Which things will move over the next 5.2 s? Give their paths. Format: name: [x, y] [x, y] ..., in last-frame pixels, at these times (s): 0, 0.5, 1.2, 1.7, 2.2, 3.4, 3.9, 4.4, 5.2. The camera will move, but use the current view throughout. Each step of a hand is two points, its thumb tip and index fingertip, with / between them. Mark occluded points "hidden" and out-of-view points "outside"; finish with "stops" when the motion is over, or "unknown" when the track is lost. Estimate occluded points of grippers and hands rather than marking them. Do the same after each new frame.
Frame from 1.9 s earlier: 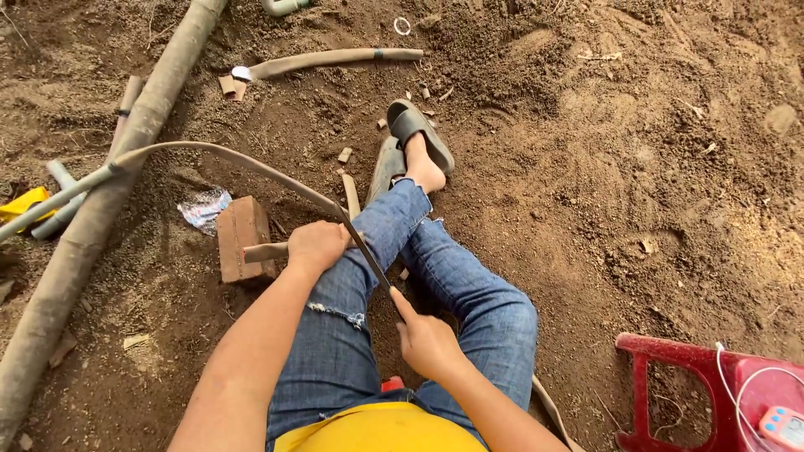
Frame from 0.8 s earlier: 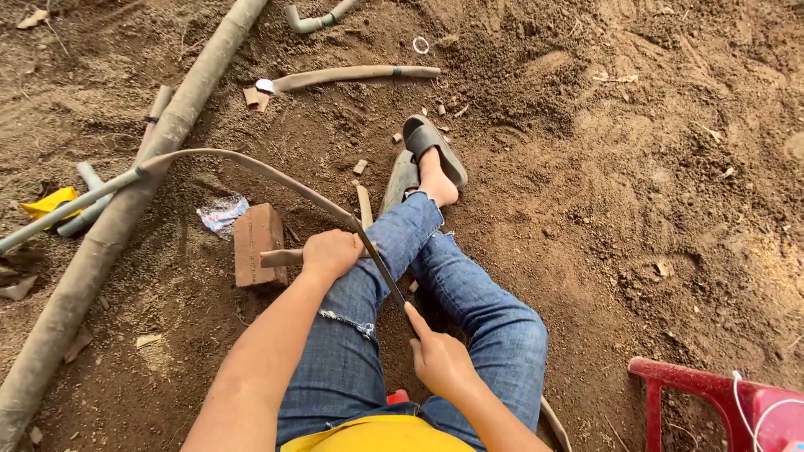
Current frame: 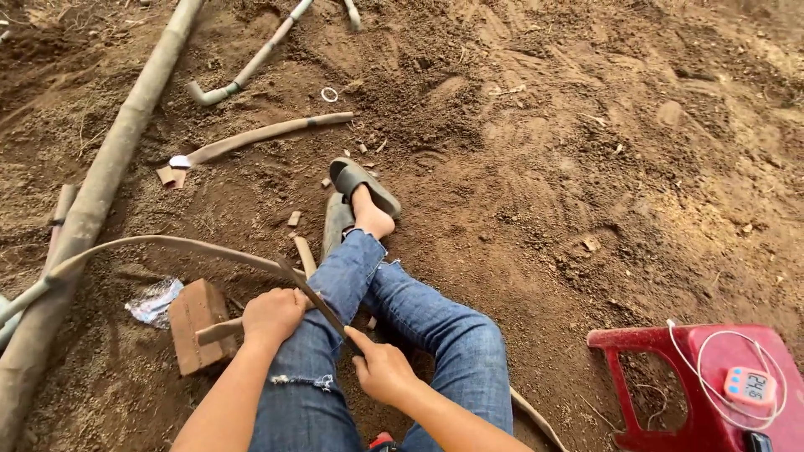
right hand: [361, 361]/[348, 329] [358, 373]/[351, 332] [359, 369]/[354, 324] [362, 371]/[356, 327] [362, 376]/[358, 327] [365, 363]/[355, 327] [366, 355]/[354, 320] [354, 346]/[344, 314] [369, 382]/[361, 335]

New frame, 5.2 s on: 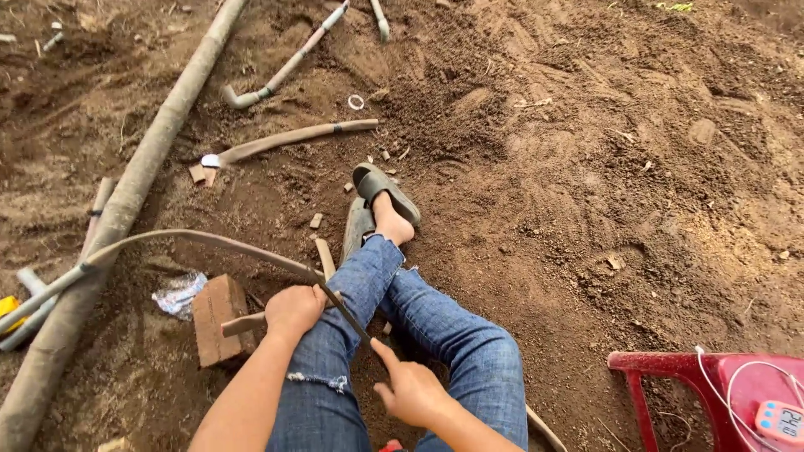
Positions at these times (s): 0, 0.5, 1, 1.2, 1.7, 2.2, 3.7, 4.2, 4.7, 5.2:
hand saw with black handle: [359, 329] [367, 320] [364, 336] [361, 336] [359, 338] [354, 338] [362, 334] [366, 343] [374, 341] [375, 338]
short piece of tan hose: [280, 314] [281, 305] [270, 318] [275, 321] [273, 333] [278, 340] [278, 319] [281, 325] [285, 326] [291, 330]
left hand: [316, 288]/[308, 308] [299, 272]/[302, 289] [306, 284]/[300, 310] [310, 291]/[304, 314] [306, 301]/[300, 324] [301, 305]/[295, 318] [309, 294]/[299, 313] [310, 294]/[303, 317] [317, 298]/[307, 313] [331, 320]/[318, 313]
right hand: [383, 387]/[378, 340] [394, 391]/[391, 341] [387, 396]/[383, 346] [386, 397]/[384, 346] [386, 402]/[382, 349] [386, 405]/[379, 351] [390, 382]/[379, 344] [394, 394]/[384, 353] [397, 398]/[395, 349] [397, 396]/[396, 346]

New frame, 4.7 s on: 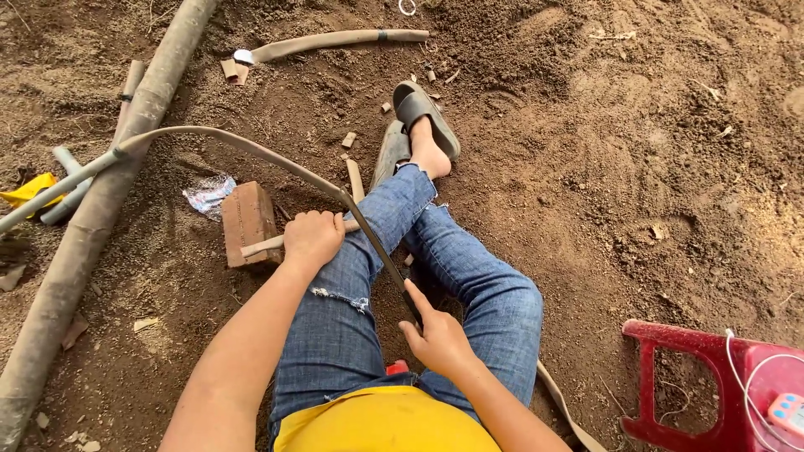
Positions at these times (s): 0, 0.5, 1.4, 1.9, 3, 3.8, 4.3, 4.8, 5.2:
hand saw with black handle: [391, 269] [392, 266] [397, 264] [390, 250] [380, 254] [376, 259] [374, 252] [369, 248] [388, 270]
left hand: [336, 216]/[323, 229] [347, 240]/[334, 231] [350, 234]/[343, 231] [352, 225]/[340, 221] [357, 235]/[346, 235] [350, 229]/[345, 230] stops
right hand: [407, 326]/[410, 279] [407, 324]/[412, 277] [411, 319]/[411, 276] [398, 300]/[397, 261] [398, 290]/[389, 261] [396, 294]/[386, 267] [394, 286]/[384, 258] [390, 283]/[379, 255] [414, 310]/[402, 277]

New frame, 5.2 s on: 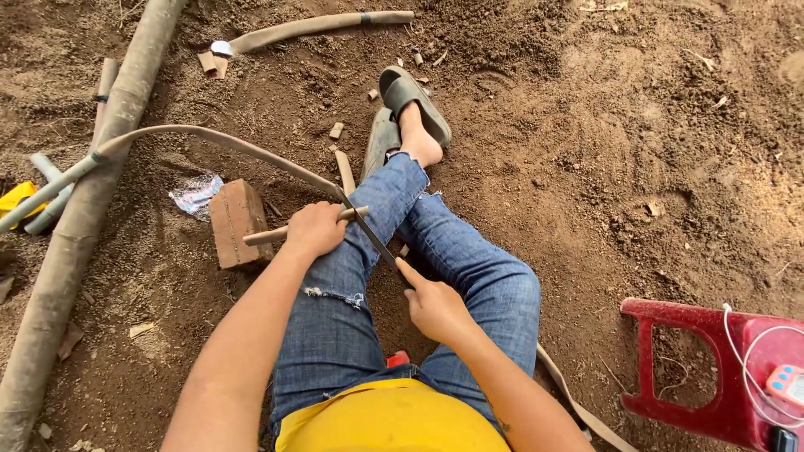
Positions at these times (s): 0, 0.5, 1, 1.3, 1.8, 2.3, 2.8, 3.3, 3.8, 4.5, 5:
hand saw with black handle: [386, 254] [394, 240] [393, 256] [392, 252] [386, 247] [385, 247] [375, 235] stops
short piece of tan hose: [306, 226] [321, 220] [307, 223] [308, 225] [307, 224] stops
left hand: [345, 221]/[338, 220] [353, 205]/[345, 213] [347, 219]/[339, 221] [348, 216]/[334, 221] [333, 195]/[327, 218] stops
right hand: [413, 292]/[401, 260] [426, 294]/[415, 260] [420, 301]/[414, 268] [418, 298]/[412, 268] [412, 290]/[403, 255] [414, 295]/[401, 261] [399, 278]/[392, 243] [397, 280]/[388, 243] stops

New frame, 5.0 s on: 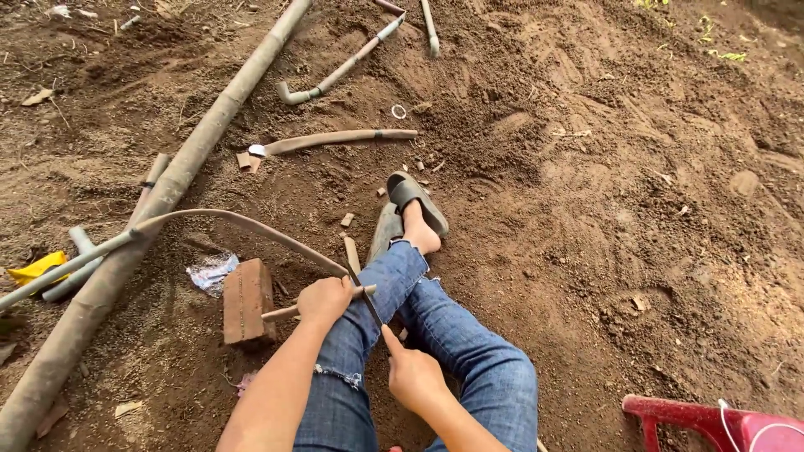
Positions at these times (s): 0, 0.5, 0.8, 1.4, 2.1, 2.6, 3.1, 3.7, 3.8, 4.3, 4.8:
hand saw with black handle: [377, 318] [383, 315] [391, 327] [384, 322] [379, 311] [378, 314] [379, 318] [388, 323] [391, 320] [406, 295] [403, 306]
short piece of tan hose: [318, 303] [327, 301] [327, 299] [324, 299] [323, 299] [321, 305] [321, 307] [324, 297] [322, 289] [318, 279] [323, 279]
left hand: [344, 280]/[338, 297] [352, 277]/[347, 294] [354, 273]/[348, 296] [351, 279]/[343, 295] [343, 272]/[341, 293] [340, 277]/[338, 300] [344, 279]/[340, 296] [349, 274]/[348, 288] [361, 270]/[345, 286] [345, 256]/[345, 272] [344, 257]/[345, 265]
right hand: [395, 362]/[389, 327] [400, 356]/[395, 322] [417, 378]/[409, 341] [408, 370]/[402, 336] [402, 354]/[392, 321] [401, 353]/[388, 322] [401, 359]/[389, 326] [409, 371]/[400, 332] [415, 371]/[407, 331] [432, 320]/[418, 305] unknown

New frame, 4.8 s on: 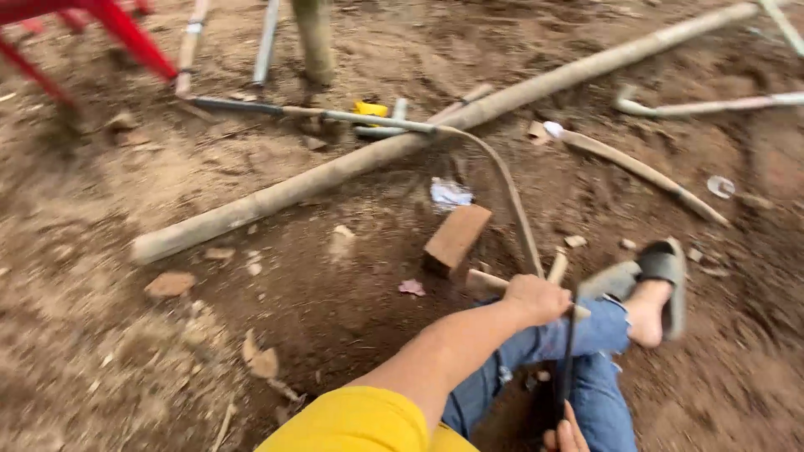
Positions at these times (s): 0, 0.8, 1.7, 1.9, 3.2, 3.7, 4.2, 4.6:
hand saw with black handle: [559, 385] [545, 397] [557, 388] [556, 384] [539, 399] [543, 394] stops
short piece of tan hose: [528, 296] [502, 302] [500, 301] [503, 294] [534, 318] [534, 318] [534, 318] [520, 309]
left hand: [560, 298]/[550, 303] [541, 299]/[521, 303] [539, 304]/[513, 305] [541, 304]/[515, 303] unknown

